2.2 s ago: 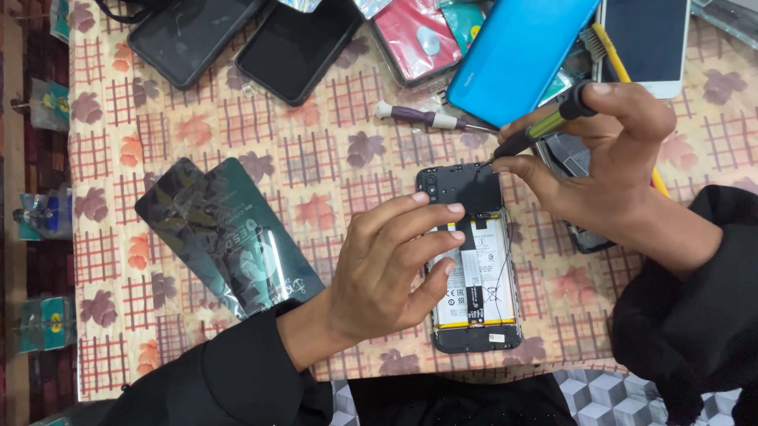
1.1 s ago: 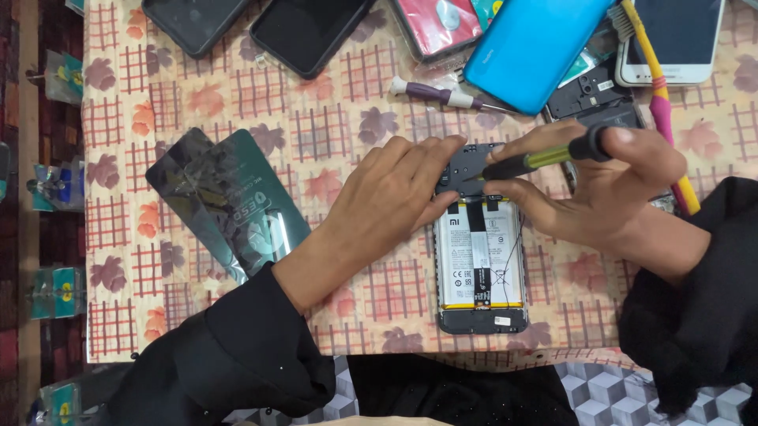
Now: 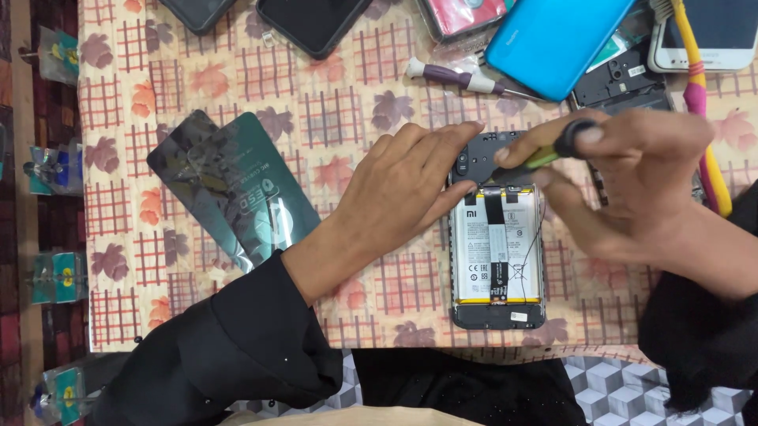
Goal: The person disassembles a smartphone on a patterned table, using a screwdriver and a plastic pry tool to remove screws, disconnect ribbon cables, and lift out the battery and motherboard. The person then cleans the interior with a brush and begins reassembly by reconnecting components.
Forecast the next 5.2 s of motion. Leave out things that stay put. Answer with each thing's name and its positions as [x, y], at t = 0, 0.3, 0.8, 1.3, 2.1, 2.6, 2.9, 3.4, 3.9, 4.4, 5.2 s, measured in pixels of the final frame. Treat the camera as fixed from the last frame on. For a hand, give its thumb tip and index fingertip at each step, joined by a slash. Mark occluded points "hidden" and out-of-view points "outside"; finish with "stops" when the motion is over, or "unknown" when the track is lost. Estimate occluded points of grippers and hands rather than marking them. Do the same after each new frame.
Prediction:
green and black screwdriver: [540, 159] [538, 168] [537, 178] [540, 169] [552, 139] [547, 140] [537, 134] [552, 130] [558, 134] [545, 125] [543, 128]
right hand: [521, 205]/[573, 153] [537, 183]/[592, 148] [534, 192]/[577, 158] [520, 203]/[575, 148] [524, 154]/[584, 108] [529, 166]/[598, 114] [525, 160]/[575, 100] [538, 134]/[587, 91] [531, 157]/[624, 113] [528, 144]/[538, 61] [513, 153]/[527, 62]

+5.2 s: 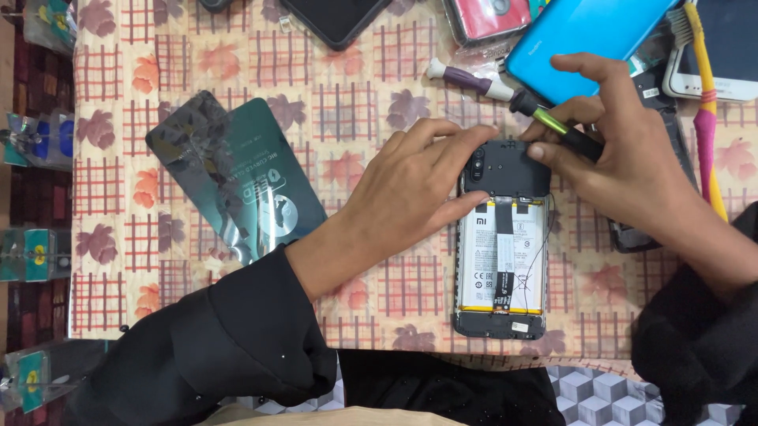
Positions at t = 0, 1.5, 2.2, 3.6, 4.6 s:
green and black screwdriver: [568, 134] [590, 157] [585, 164] [547, 178] [586, 170]
left hand: [483, 202]/[487, 131] [468, 172]/[506, 135] [470, 172]/[504, 134] [466, 177]/[503, 140] [453, 168]/[490, 142]
right hand: [534, 155]/[560, 65] [573, 163]/[645, 110] [569, 167]/[641, 125] [535, 211]/[592, 148] [552, 216]/[556, 114]

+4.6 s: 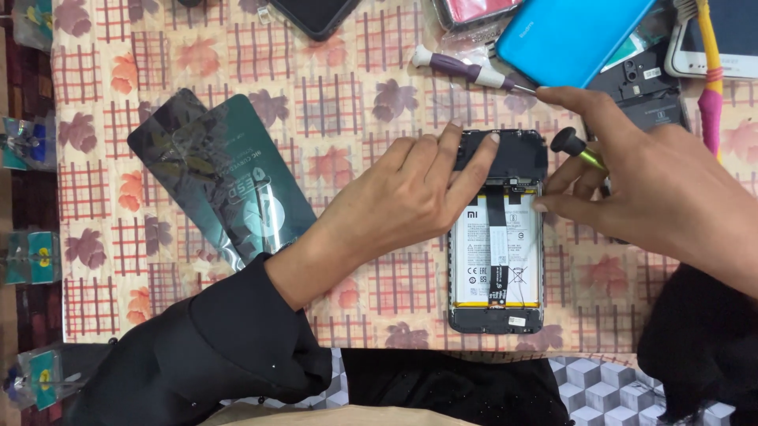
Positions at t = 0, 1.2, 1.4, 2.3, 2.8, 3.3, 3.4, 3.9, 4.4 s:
green and black screwdriver: [590, 157] [563, 176] [562, 176] [564, 178] [552, 194] [605, 169] [606, 193] [631, 219] [600, 238]
black motherboard cover plate: [507, 156] [353, 117] stops
left hand: [447, 160]/[485, 131] [321, 129]/[317, 151] [437, 172]/[439, 118] [475, 241]/[475, 159] [476, 242]/[475, 160] [474, 241]/[475, 162] [474, 241]/[475, 162] [474, 241]/[475, 162] [468, 240]/[477, 165]
right hand: [553, 206]/[557, 96] [551, 205]/[585, 196] [549, 207]/[568, 178] [551, 201]/[572, 184] [543, 202]/[565, 175] [602, 183]/[593, 185] [583, 199]/[568, 187] [614, 203]/[578, 206] [594, 252]/[567, 240]

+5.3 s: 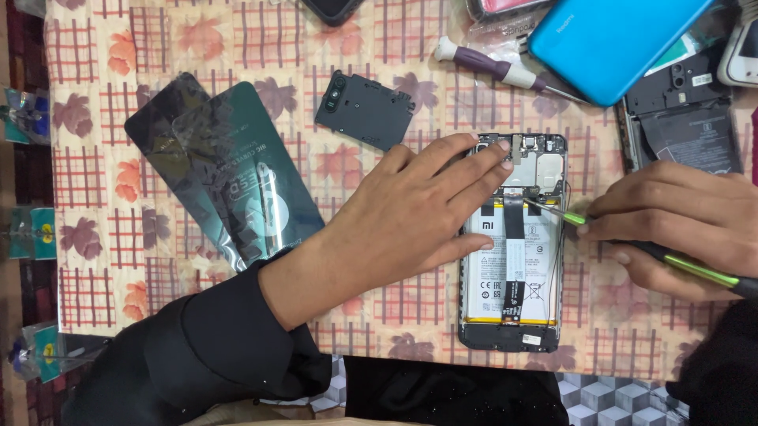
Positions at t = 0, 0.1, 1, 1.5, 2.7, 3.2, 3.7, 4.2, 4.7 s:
green and black screwdriver: [646, 247] [633, 249] [643, 213] [603, 172] [613, 262] [576, 212] [654, 242] outside outside
phone motherboard: [522, 164] [522, 164] [522, 164] [519, 172] [379, 116] [361, 108] stops
white Mi battery: [513, 263] [513, 263] [513, 263] [513, 263] [513, 263] [513, 263] [526, 278] [746, 135] [668, 149]
left hand: [482, 250]/[497, 168] [483, 250]/[498, 167] [486, 238]/[495, 168] [495, 240]/[501, 131] [395, 121]/[377, 71] [468, 267]/[492, 193] [480, 299]/[493, 192] [470, 278]/[493, 214] [475, 274]/[497, 204]
right hand: [618, 238]/[599, 227] [608, 244]/[589, 228] [608, 236]/[594, 192] [568, 200]/[589, 157] [581, 264]/[576, 252] [547, 238]/[563, 211] [576, 260]/[636, 229] [612, 266]/[644, 215] [578, 315]/[585, 271]

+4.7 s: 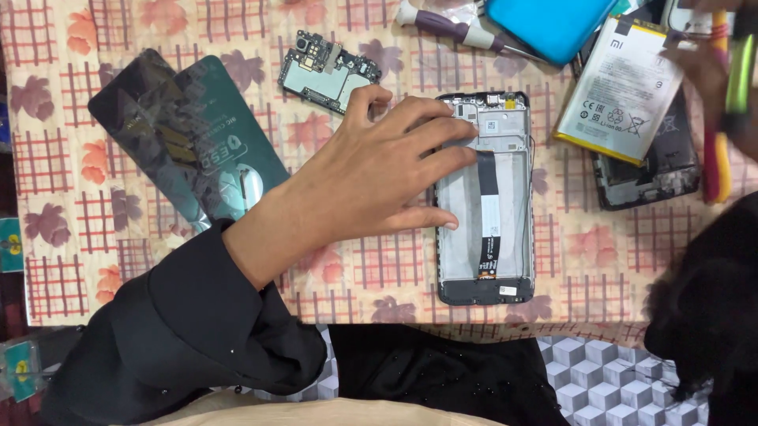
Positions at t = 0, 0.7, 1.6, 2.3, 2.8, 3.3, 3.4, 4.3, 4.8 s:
green and black screwdriver: [741, 65] [568, 272] [558, 268] [523, 268] [514, 257] [501, 270] [501, 270] outside outside
black speaker cover: [486, 291] [497, 296] [645, 37] stops
small charging board with antenna wire: hidden [493, 286] [493, 286] [493, 286] [491, 279] [489, 276] [488, 276] [645, 114] [755, 0]
black and white ribbon cable: [489, 214] [489, 214] [489, 214] [489, 214] [489, 214] [489, 214] [489, 214] [489, 214] [443, 288]
left hand: [449, 227]/[465, 155] [448, 237]/[459, 149] [451, 236]/[465, 152] [474, 275]/[468, 148] [481, 292]/[463, 149] [477, 296]/[459, 150] [476, 293]/[459, 151] [491, 291]/[476, 190] [471, 270]/[486, 237]
right hand: [547, 254]/[551, 211] [550, 315]/[538, 297] [547, 262]/[534, 273] [541, 294]/[518, 283] [524, 295]/[519, 268] [530, 295]/[508, 289] [529, 299]/[506, 290] [720, 140]/[709, 143] [718, 9]/outside

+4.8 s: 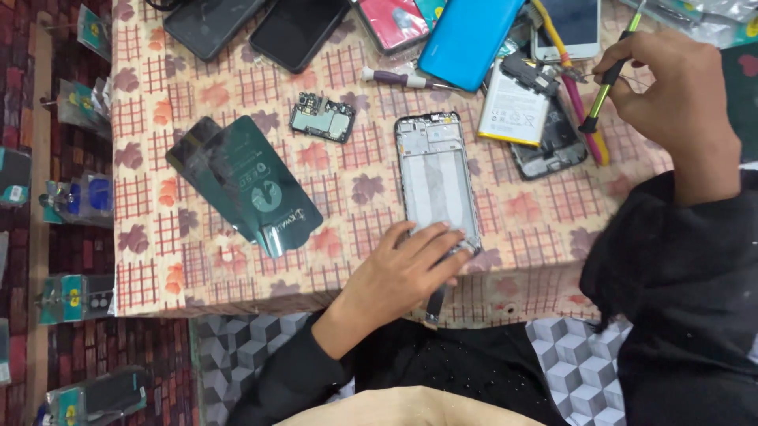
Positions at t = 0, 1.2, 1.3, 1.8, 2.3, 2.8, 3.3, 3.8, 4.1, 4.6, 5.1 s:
green and black screwdriver: [614, 69] [625, 147] stops
small charging board with antenna wire: [637, 73] hidden hidden [612, 116] stops
black and white ribbon cable: [436, 302] [457, 264] [478, 333] [459, 327] [463, 332] [468, 335] [472, 335] [469, 340] [466, 344] [474, 348] [463, 353]
yellow and pink toothbrush: [570, 80] [600, 125] [643, 130] [517, 177] [505, 169] [514, 163] [551, 178] [557, 197] [556, 233] [584, 225] [584, 281]
left hand: [456, 281]/[465, 252] [445, 298]/[445, 282] [441, 303]/[452, 287] [438, 301]/[450, 290] [439, 302]/[448, 289] [443, 303]/[450, 292] [445, 304]/[452, 291] [445, 302]/[453, 289] [444, 302]/[453, 288] [448, 303]/[456, 290] [451, 305]/[459, 290]
right hand: [616, 79]/[613, 69] [621, 152]/[635, 143] [642, 154]/[666, 149] [572, 197]/[548, 182] [566, 181]/[543, 172] [567, 189]/[556, 187] [594, 200]/[580, 200] [610, 227]/[587, 207] [617, 240]/[604, 246] [635, 261]/[619, 254] [625, 278]/[611, 279]

